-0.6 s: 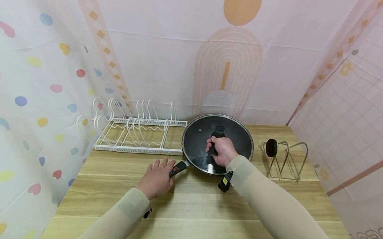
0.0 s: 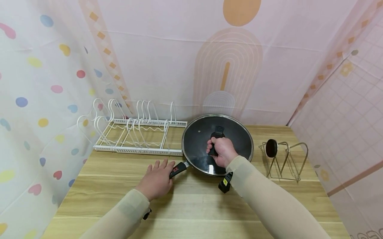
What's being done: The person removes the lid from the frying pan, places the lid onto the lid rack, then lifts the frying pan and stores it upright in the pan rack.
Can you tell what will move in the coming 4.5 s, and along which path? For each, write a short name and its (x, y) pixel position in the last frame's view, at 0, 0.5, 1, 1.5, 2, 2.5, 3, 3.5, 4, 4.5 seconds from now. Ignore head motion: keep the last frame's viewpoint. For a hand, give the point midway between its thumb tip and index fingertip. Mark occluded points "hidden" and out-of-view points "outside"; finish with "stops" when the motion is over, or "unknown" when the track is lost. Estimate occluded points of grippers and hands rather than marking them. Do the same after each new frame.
glass lid with black handle: (218, 144) (220, 144) (220, 142) (223, 139) (227, 137) (232, 134) (240, 131) (248, 130) (257, 129) (265, 129)
right hand: (202, 138) (203, 138) (204, 137) (206, 135) (210, 132) (215, 130) (222, 127) (230, 126) (237, 125) (245, 126)

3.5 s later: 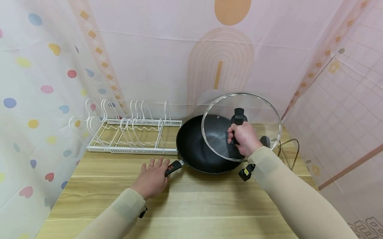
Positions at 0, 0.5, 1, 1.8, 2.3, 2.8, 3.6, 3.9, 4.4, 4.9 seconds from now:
glass lid with black handle: (242, 127) (250, 127) (258, 126) (271, 126) (278, 126) (282, 124) (287, 123) (288, 122) (291, 121) (296, 120)
left hand: (160, 167) (159, 166) (159, 165) (167, 164) (176, 163) (191, 162) (226, 161) (238, 161) (253, 162) (258, 166)
right hand: (224, 124) (230, 124) (238, 124) (249, 123) (256, 122) (258, 122) (261, 121) (262, 121) (264, 120) (268, 120)

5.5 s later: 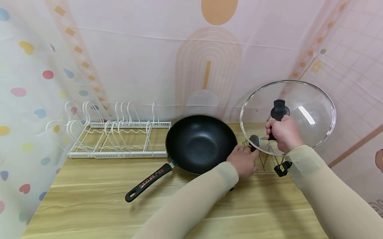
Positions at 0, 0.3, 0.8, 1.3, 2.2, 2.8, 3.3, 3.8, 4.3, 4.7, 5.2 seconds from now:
glass lid with black handle: (287, 118) (289, 118) (295, 115) (302, 114) (297, 118) (291, 119) (286, 122) (284, 124) (283, 124) (283, 125) (280, 127)
left hand: (250, 159) (250, 156) (248, 153) (247, 154) (245, 155) (244, 154) (243, 154) (242, 153) stops
right hand: (259, 120) (260, 119) (265, 116) (273, 114) (269, 119) (262, 123) (259, 124) (258, 126) (258, 128) (256, 131) (253, 134)

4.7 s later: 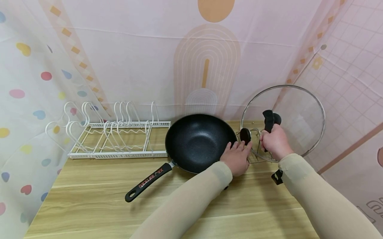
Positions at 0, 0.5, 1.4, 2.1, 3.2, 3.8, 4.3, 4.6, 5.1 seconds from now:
right hand: (256, 129) (253, 133) (250, 136) stops

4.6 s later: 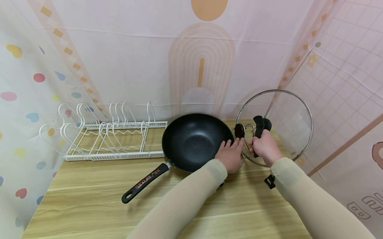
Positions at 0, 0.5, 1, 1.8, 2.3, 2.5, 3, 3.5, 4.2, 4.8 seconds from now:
right hand: (246, 135) (246, 136) (249, 133) (252, 130) (249, 127) (246, 127) (234, 129) (220, 134) (217, 140) (216, 145)

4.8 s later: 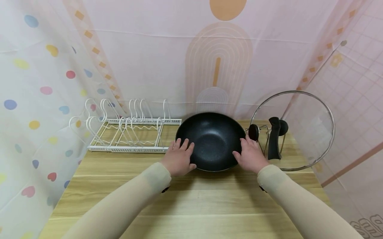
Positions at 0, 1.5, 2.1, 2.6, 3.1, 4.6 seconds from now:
left hand: (187, 154) (167, 161) (167, 165) (167, 167) (167, 168) unknown

